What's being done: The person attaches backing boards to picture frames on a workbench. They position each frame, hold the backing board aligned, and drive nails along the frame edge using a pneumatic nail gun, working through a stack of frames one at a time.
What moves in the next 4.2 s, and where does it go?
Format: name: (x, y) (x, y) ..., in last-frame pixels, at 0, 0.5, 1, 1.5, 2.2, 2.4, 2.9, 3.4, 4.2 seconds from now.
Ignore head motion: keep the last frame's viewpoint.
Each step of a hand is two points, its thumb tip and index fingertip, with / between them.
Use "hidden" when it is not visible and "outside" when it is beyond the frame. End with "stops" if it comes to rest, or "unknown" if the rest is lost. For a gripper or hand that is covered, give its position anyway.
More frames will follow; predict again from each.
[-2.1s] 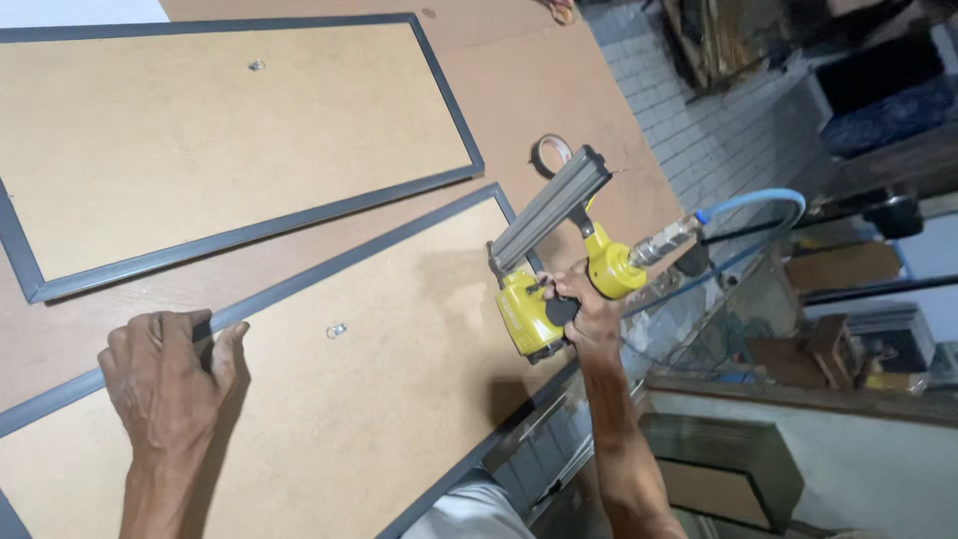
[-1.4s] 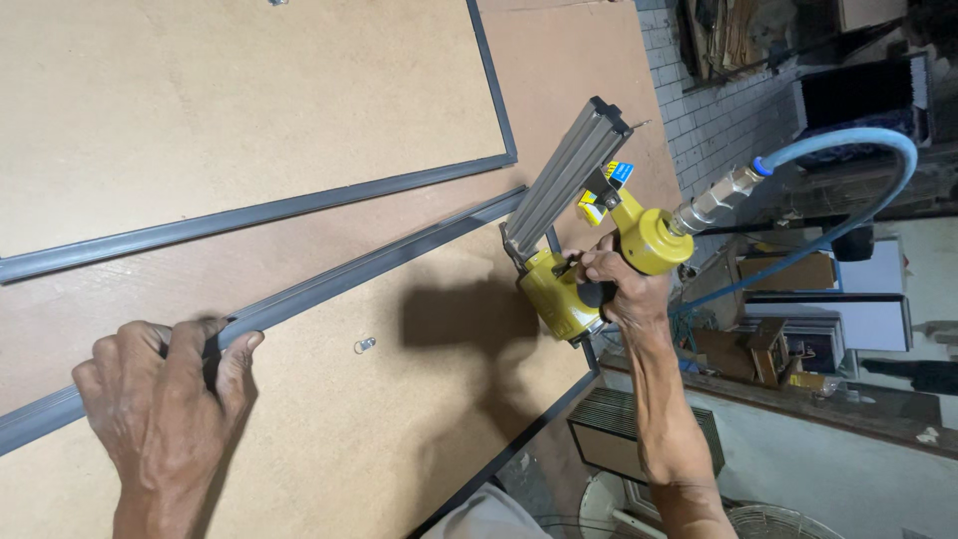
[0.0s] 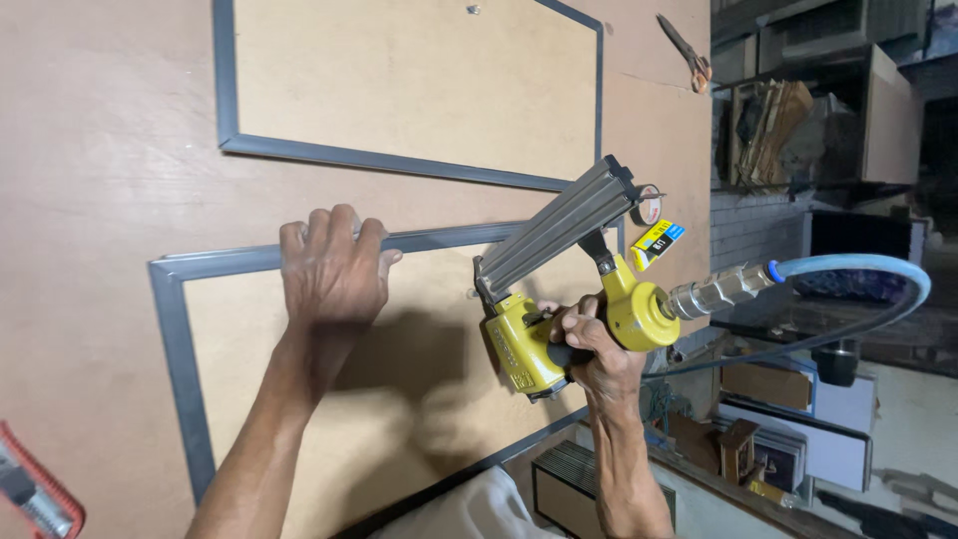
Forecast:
yellow pneumatic nail gun: (569, 299) (496, 299) (495, 295) (362, 242) (327, 219) (361, 277) (345, 393) (370, 376) (534, 178)
black picture frame with backing board: (389, 374) (381, 375) (388, 365) (379, 383) (360, 406) (350, 423) (352, 449) (371, 448) (414, 373)
left hand: (396, 255)/(373, 236) (348, 250)/(348, 240) (342, 248)/(344, 232) (273, 481)/(200, 453) (250, 482)/(201, 458) (243, 484)/(202, 455) (244, 470)/(209, 439) (242, 466)/(208, 438) (377, 469)/(310, 430)
right hand: (576, 322)/(577, 323) (509, 323)/(515, 316) (512, 322)/(524, 313) (401, 281)/(407, 263) (365, 266)/(377, 244) (406, 331)/(417, 304) (385, 443)/(408, 421) (405, 423)/(421, 408) (552, 192)/(556, 170)

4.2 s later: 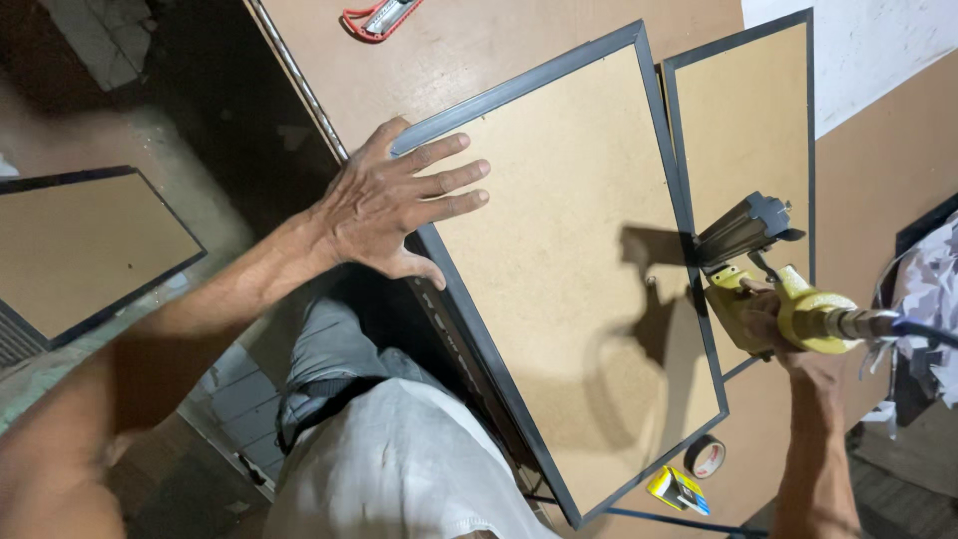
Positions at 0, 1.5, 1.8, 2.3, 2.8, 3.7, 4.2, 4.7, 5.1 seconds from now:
yellow pneumatic nail gun: (763, 292) (590, 341) (623, 432) (633, 466) (646, 503) outside outside outside (630, 527)
black picture frame with backing board: (569, 269) (547, 196) (552, 230) (561, 250) (566, 267) (607, 368) (602, 359) (553, 297) (758, 433)
left hand: (438, 291)/(481, 204) (454, 305)/(501, 215) (467, 347)/(519, 254) (485, 386)/(537, 301) (491, 391)/(540, 318) (532, 458)/(573, 413) (537, 461)/(571, 410) (491, 412)/(499, 397) (656, 505)/(666, 485)
right hand: (767, 311)/(781, 306) (596, 394)/(632, 370) (647, 489)/(656, 466) (680, 535)/(663, 512) outside/(678, 538) outside outside outside (614, 538)/outside

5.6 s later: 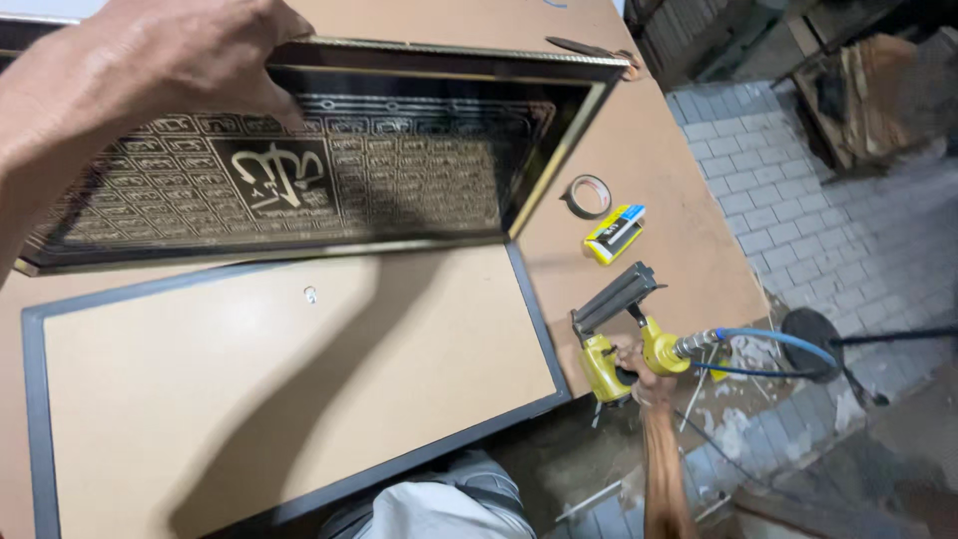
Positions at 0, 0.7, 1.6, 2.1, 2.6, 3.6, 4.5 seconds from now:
yellow pneumatic nail gun: (626, 341) (634, 359) (510, 367) (489, 346) (483, 349) (457, 252) (524, 316)
left hand: (290, 123)/(289, 65) (376, 227)/(360, 200) (459, 437)/(465, 359) (419, 409)/(430, 348) (430, 413)/(430, 354) (405, 327)/(401, 278) (345, 335)/(333, 281)
right hand: (629, 350)/(636, 345) (638, 371)/(647, 368) (487, 378)/(505, 357) (455, 365)/(476, 345) (450, 369)/(473, 354) (419, 270)/(445, 254) (492, 352)/(507, 314)

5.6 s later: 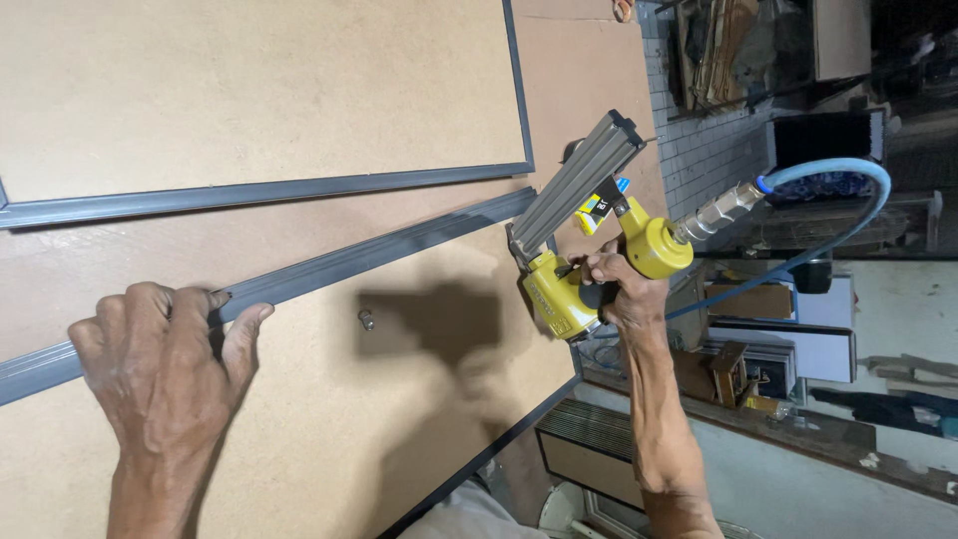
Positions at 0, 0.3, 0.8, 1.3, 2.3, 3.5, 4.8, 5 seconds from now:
yellow pneumatic nail gun: (591, 252) (557, 275) (496, 291) (484, 303) (357, 338) (185, 429) (373, 133) (394, 145)
black picture frame with backing board: (322, 397) (301, 408) (284, 429) (281, 442) (245, 465) outside (282, 487) (293, 456)
left hand: (264, 318)/(206, 316) (276, 310)/(223, 307) (288, 286)/(231, 303) (277, 291)/(233, 289) (187, 317)/(139, 297) outside outside (298, 535)/(167, 530)
right hand: (602, 258)/(607, 257) (577, 301)/(582, 295) (513, 316)/(519, 321) (497, 330)/(504, 314) (389, 371)/(413, 375) (252, 484)/(271, 435) (408, 144)/(415, 139) (438, 170)/(443, 164)

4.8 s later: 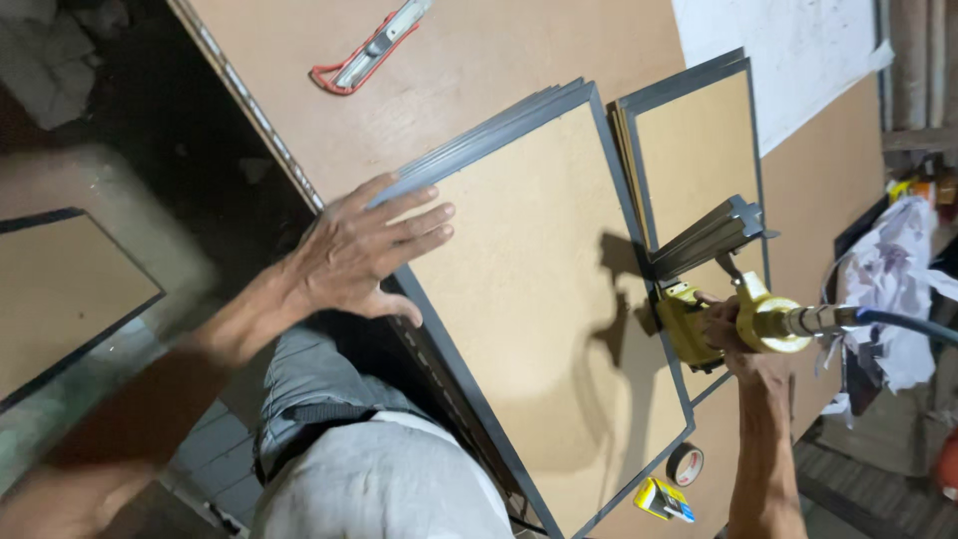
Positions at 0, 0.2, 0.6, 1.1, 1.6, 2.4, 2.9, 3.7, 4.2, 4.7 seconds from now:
yellow pneumatic nail gun: (718, 296) (725, 310) (585, 404) (556, 380) (585, 440) (609, 497) outside outside outside outside
black picture frame with backing board: (539, 299) (544, 304) (517, 247) (508, 236) (508, 259) (528, 298) (556, 357) (570, 405) (760, 507) (774, 228)
left hand: (413, 328)/(449, 230) (417, 329)/(446, 234) (419, 341)/(457, 244) (427, 349)/(466, 248) (430, 359)/(466, 253) (470, 430)/(509, 341) (499, 442)/(512, 435) (486, 437)/(502, 424) (745, 465)/(741, 460) (788, 255)/(780, 260)
right hand: (721, 319)/(730, 322) (721, 343)/(728, 345) (627, 451)/(616, 411) (589, 444)/(593, 408) (621, 498)/(614, 455) outside/(636, 532) outside outside outside outside

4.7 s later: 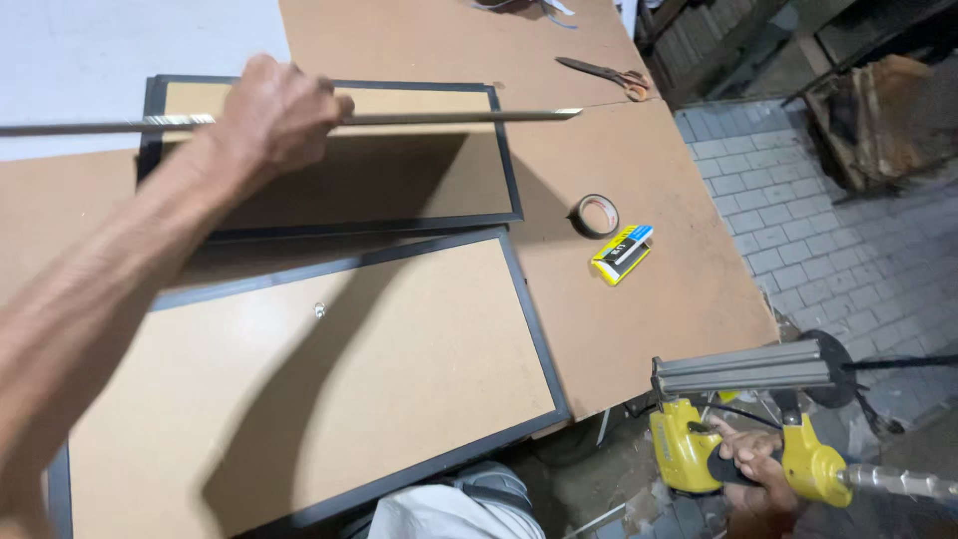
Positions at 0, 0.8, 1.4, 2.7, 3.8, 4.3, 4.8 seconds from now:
yellow pneumatic nail gun: (737, 427) (732, 477) (514, 377) (472, 277) (496, 300) (537, 305) (532, 317)
black picture frame with backing board: (277, 120) (315, 159) (363, 165) stops
left hand: (314, 108)/(327, 111) (403, 244)/(389, 192) (459, 449)/(476, 364) (424, 357)/(420, 303) (403, 337)/(404, 281) unknown
right hand: (756, 459)/(759, 462) (752, 513)/(764, 504) (490, 380)/(500, 369) (425, 296)/(460, 289) (450, 327)/(463, 305) (510, 313)/(540, 288) (522, 330)/(534, 325)

